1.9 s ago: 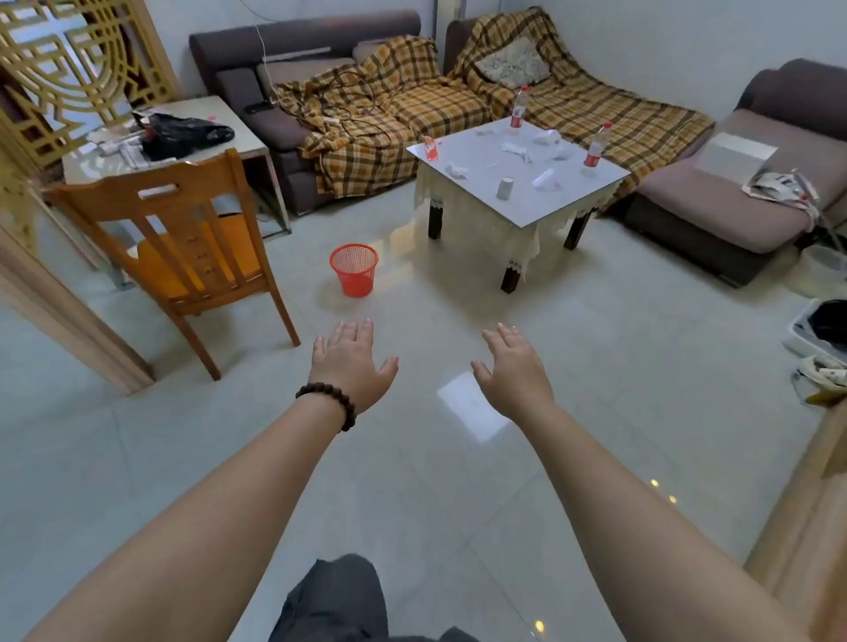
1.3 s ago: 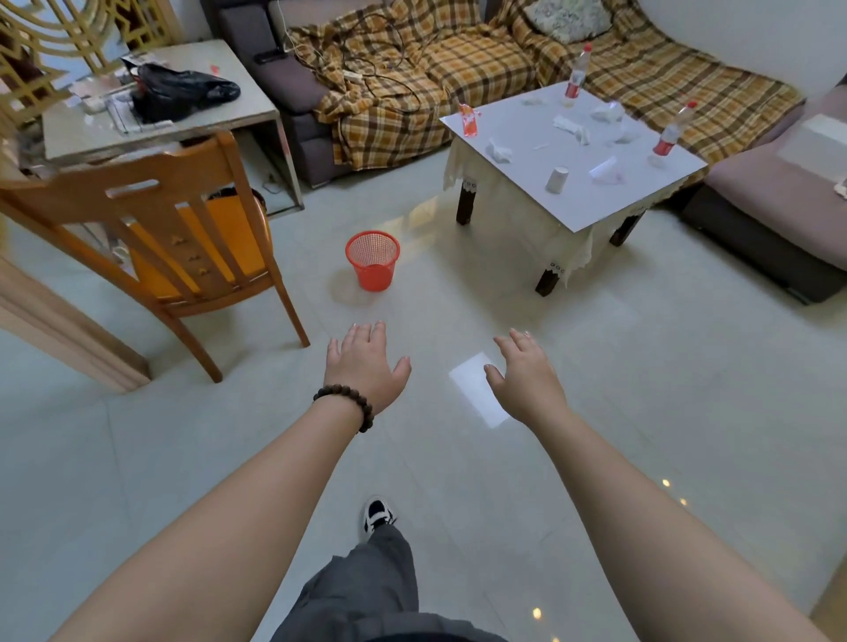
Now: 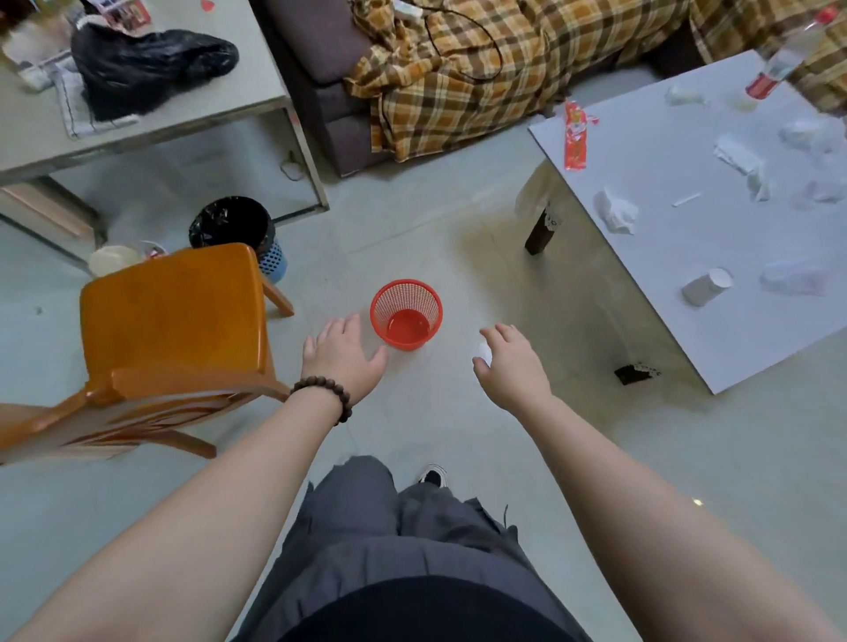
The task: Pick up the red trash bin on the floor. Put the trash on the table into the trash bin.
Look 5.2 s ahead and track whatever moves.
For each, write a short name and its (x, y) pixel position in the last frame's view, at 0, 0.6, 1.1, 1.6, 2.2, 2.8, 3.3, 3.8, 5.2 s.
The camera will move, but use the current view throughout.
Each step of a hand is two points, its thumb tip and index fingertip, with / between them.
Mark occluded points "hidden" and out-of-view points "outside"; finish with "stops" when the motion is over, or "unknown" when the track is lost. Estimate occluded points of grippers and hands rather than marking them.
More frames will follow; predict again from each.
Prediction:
red mesh trash bin: (406, 315) (406, 315) (406, 315) (407, 318) (414, 261) (452, 119) (504, 86) (536, 75) (530, 62)
red snack wrapper: (576, 134) (576, 134) (576, 134) (576, 134) (576, 134) (576, 134) (576, 134) (576, 134) (603, 77)
left hand: (381, 343)/(352, 311) (363, 247)/(345, 231) (382, 284)/(364, 268) (387, 304)/(373, 300) (376, 229)/(376, 222) (401, 60)/(404, 54) (458, 25)/(463, 1) (514, 15)/(523, 8) (520, 7)/(522, 2)
right hand: (480, 355)/(486, 328) (459, 262)/(464, 248) (438, 295)/(444, 285) (428, 302)/(441, 290) (451, 245)/(453, 237) (516, 100)/(516, 91) (569, 86)/(571, 78) (592, 75)/(591, 71) (614, 69)/(613, 67)

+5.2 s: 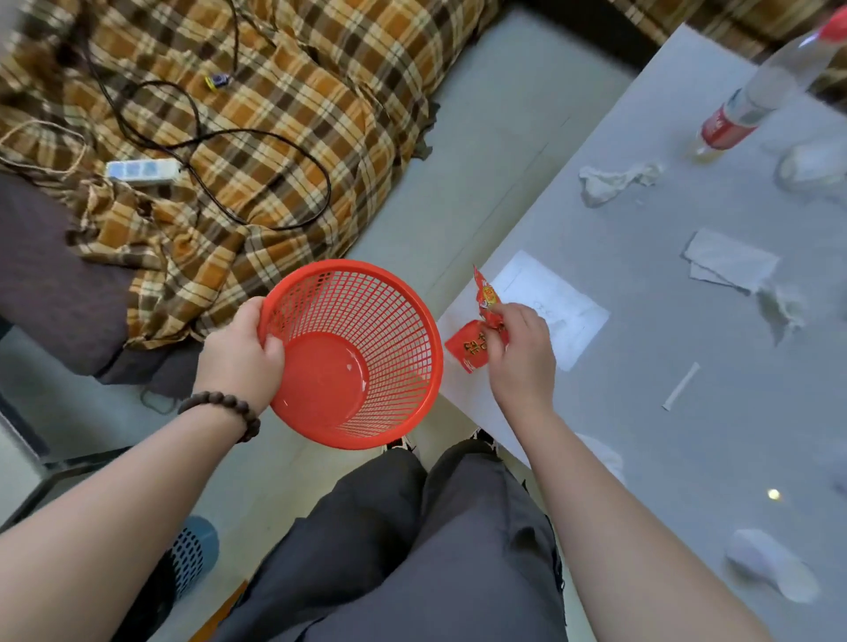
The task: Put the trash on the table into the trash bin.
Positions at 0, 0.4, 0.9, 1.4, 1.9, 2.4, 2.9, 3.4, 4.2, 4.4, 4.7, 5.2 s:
red mesh trash bin: (348, 355) (472, 361) (531, 367) (514, 370) (489, 390) (554, 430) (679, 469) (589, 405) (568, 409) (587, 414) (627, 447) (645, 572)
red snack wrapper: (479, 328) (477, 329) (529, 372) (534, 368) (510, 380) (575, 414) (670, 410) (597, 403) (586, 399) (594, 408) (625, 435) (610, 514)
crumpled white tissue: (602, 458) (602, 458) (602, 458) (602, 458) (586, 459) (657, 437) (619, 472) (588, 444) (586, 433) (593, 450) (620, 479) (605, 603)
small white stick: (682, 385) (682, 385) (682, 385) (682, 385) (682, 385) (682, 385) (682, 385) (682, 385) (662, 382) (687, 399) (769, 465) (620, 543)
left hand: (271, 332)/(273, 298) (395, 308)/(401, 268) (463, 314)/(467, 282) (454, 333)/(454, 300) (429, 360)/(435, 323) (495, 385)/(496, 348) (601, 424)/(601, 381) (524, 394)/(510, 361) (511, 396)/(492, 372) (518, 414)/(509, 386) (550, 444)/(556, 425) (540, 557)/(548, 539)
right hand: (491, 324)/(488, 311) (484, 343)/(487, 319) (525, 397)/(569, 343) (578, 474)/(614, 437) (596, 463)/(589, 458) (670, 455)/(664, 446) (647, 454)/(648, 407) (700, 427)/(705, 398) (674, 397)/(665, 391) (691, 415)/(686, 408) (750, 449)/(743, 446) (611, 564)/(610, 518)

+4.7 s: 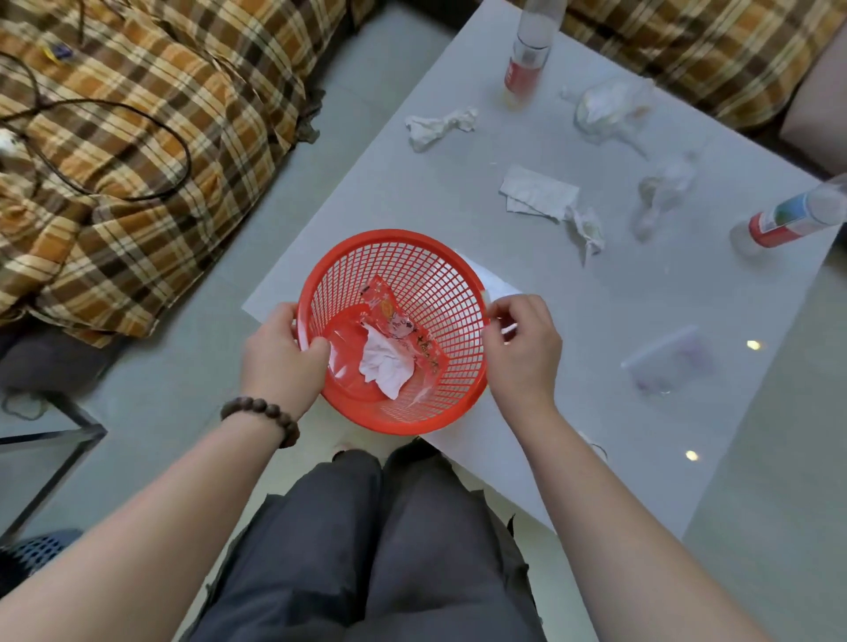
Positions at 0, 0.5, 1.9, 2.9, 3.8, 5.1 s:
red mesh trash bin: (394, 332) (362, 418) (499, 480) (606, 522) (685, 551) outside
red snack wrapper: (402, 327) (336, 385) (515, 457) (574, 465) (692, 549) outside
crumpled white tissue: (386, 361) outside (622, 560) hidden outside outside
small white stick: (508, 330) (368, 403) (531, 501) hidden hidden hidden
white paper cup: (597, 450) (597, 450) (580, 457) (534, 488) (612, 571) outside
left hand: (317, 334)/(318, 312) (261, 417)/(265, 396) (429, 520)/(427, 508) (504, 541)/(512, 527) (565, 550)/(556, 505) outside
right hand: (495, 318)/(484, 315) (354, 428)/(358, 388) (579, 476)/(578, 432) (569, 537)/(564, 478) (782, 604)/outside outside

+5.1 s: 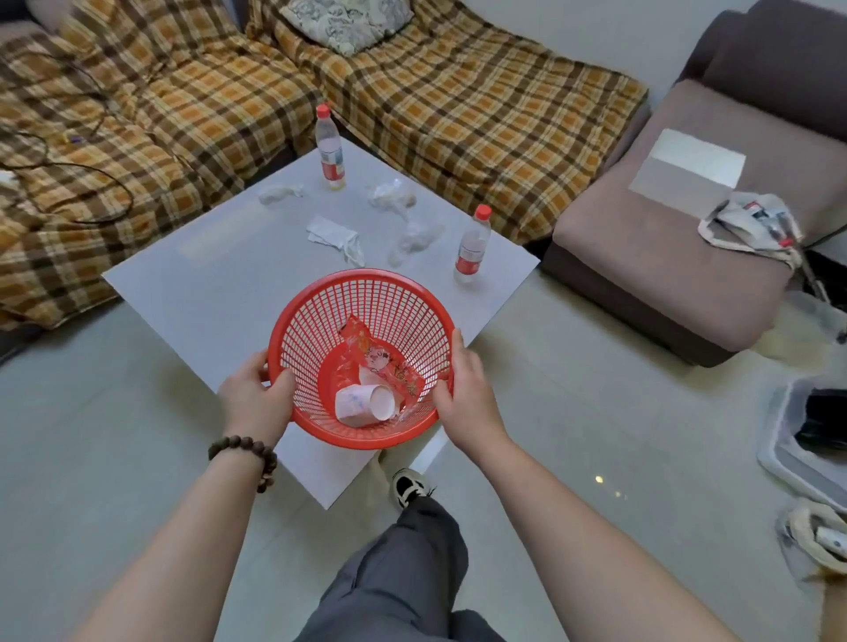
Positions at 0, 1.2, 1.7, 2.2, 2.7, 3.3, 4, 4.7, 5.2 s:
red mesh trash bin: (364, 359) (312, 343) (323, 373) (321, 362) (316, 304) (354, 240) (358, 259) (433, 260) (434, 226)
red snack wrapper: (380, 359) (318, 339) (330, 363) (325, 355) (311, 295) (316, 225) (331, 257) (414, 260) (411, 227)
crumpled white tissue: (369, 377) (322, 355) (337, 375) (331, 367) (316, 309) hidden hidden hidden hidden
white paper cup: (364, 404) (333, 370) (355, 385) (346, 379) (334, 322) (359, 269) (371, 289) (460, 275) (456, 248)
flat translucent plastic packet: hidden hidden (381, 323) (359, 285) (341, 179) (325, 259) (354, 261) (440, 257) (439, 227)
red-capped plastic bottle: (472, 245) (472, 245) (472, 245) (472, 245) (472, 245) (472, 245) (472, 245) (472, 246) (443, 135)
left hand: (286, 364)/(291, 348) (270, 380)/(268, 372) (298, 408)/(282, 394) (288, 395)/(283, 390) (274, 346)/(276, 341) (296, 276)/(300, 268) (316, 284)/(315, 281) (421, 283)/(413, 287) (421, 253)/(414, 248)
right hand: (440, 371)/(458, 323) (366, 301)/(365, 279) (396, 338)/(378, 317) (380, 303)/(364, 283) (360, 208)/(349, 175) (346, 265)/(313, 244) (400, 231)/(385, 196) (477, 223)/(472, 220) (469, 95)/(470, 89)

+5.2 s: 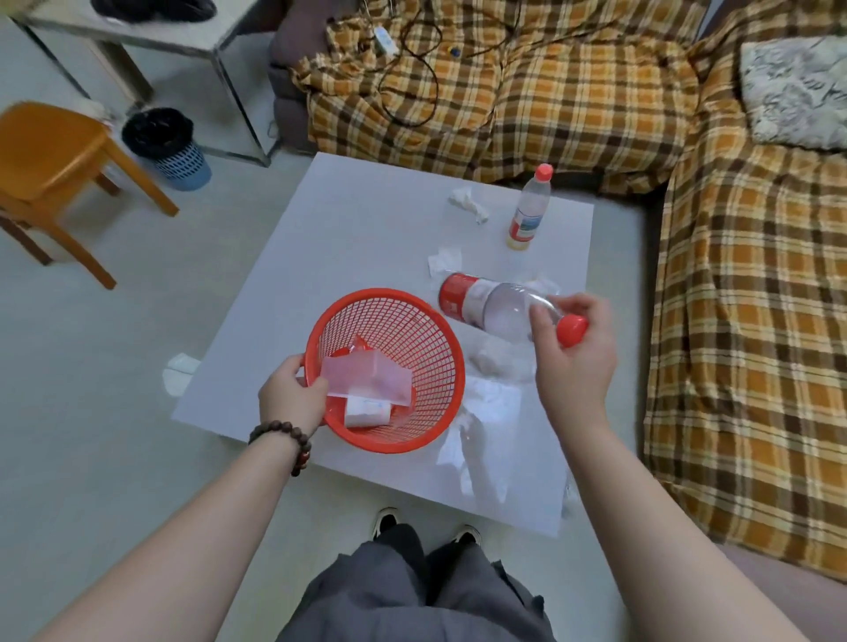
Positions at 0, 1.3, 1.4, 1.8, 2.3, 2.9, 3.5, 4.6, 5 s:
red mesh trash bin: (385, 371) (398, 333) (408, 334) (455, 364) (632, 423) (605, 365) (498, 318) (495, 289) (498, 275)
white paper cup: (368, 412) (400, 388) (409, 389) (462, 419) (652, 476) (633, 410) (533, 347) (535, 293) (539, 285)
flat translucent plastic packet: (367, 377) (394, 360) (404, 361) (455, 390) (637, 448) (616, 387) (513, 333) (515, 290) (518, 283)
red-capped plastic bottle: (506, 310) (421, 319) (432, 319) (473, 346) (623, 394) (591, 343) (487, 306) (471, 285) (474, 272)
left hand: (320, 374)/(325, 363) (330, 339)/(331, 333) (340, 338)/(342, 331) (390, 371)/(388, 365) (568, 446)/(572, 442) (552, 398)/(560, 395) (464, 364)/(471, 359) (499, 333)/(499, 330) (498, 322)/(505, 317)
right hand: (540, 307)/(558, 303) (453, 347)/(528, 304) (457, 358)/(516, 312) (528, 399)/(557, 337) (714, 447)/(724, 379) (674, 370)/(673, 309) (560, 299)/(538, 250) (530, 186)/(515, 153) (553, 174)/(534, 176)

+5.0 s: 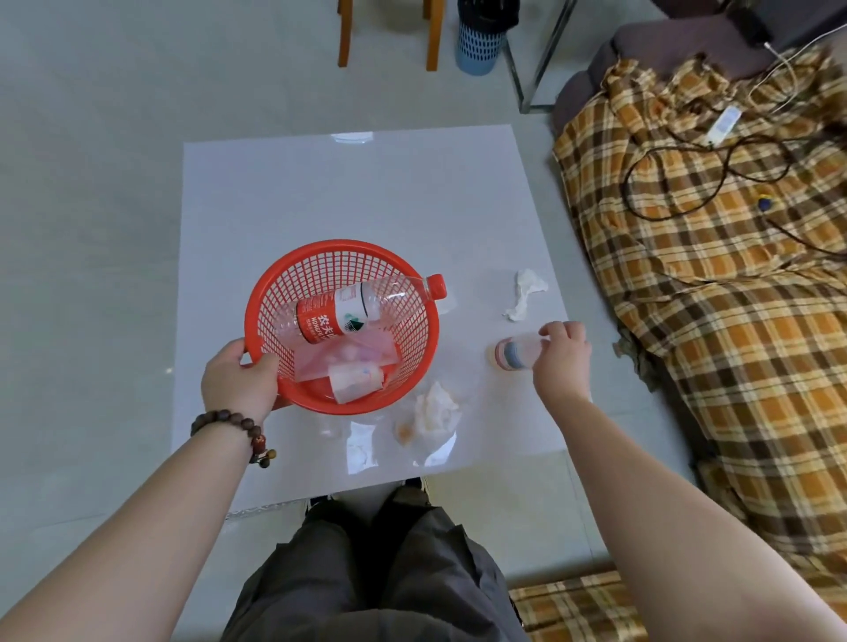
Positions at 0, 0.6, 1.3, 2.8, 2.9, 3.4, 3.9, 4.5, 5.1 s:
red mesh trash bin: (341, 327) (305, 326) (215, 352) (221, 390) (230, 382) (227, 367) (248, 370) (261, 366) (307, 342)
white paper cup: (356, 380) (317, 380) hidden hidden hidden hidden hidden hidden hidden
flat translucent plastic packet: (345, 355) (292, 357) hidden hidden hidden hidden hidden hidden hidden
red-capped plastic bottle: (360, 307) (320, 302) (223, 320) (265, 354) (261, 347) (243, 318) (265, 321) (276, 319) (329, 280)
red-capped plastic bottle: (524, 351) (420, 318) (265, 366) (303, 396) (310, 386) (300, 339) (297, 365) (304, 364) (364, 317)
crumpled clear plastic bag: hidden hidden (315, 413) (139, 369) (136, 375) (174, 393) (224, 395) (238, 386) (241, 356)
clear plastic bag with white scraps: (431, 417) (431, 417) (431, 417) (431, 417) (431, 417) (431, 417) (431, 417) (404, 370) (288, 322)
left hand: (271, 346)/(277, 349) (237, 351)/(235, 344) (144, 400)/(141, 396) (134, 419)/(130, 401) (138, 417)/(142, 397) (141, 399)/(149, 388) (183, 415)/(187, 398) (200, 402)/(199, 393) (237, 384)/(243, 367)
right hand: (555, 353)/(544, 333) (502, 287)/(470, 277) (326, 343)/(336, 292) (183, 413)/(156, 368) (168, 427)/(148, 377) (218, 416)/(205, 365) (406, 427)/(422, 385) (429, 376)/(420, 360) (259, 406)/(267, 347)

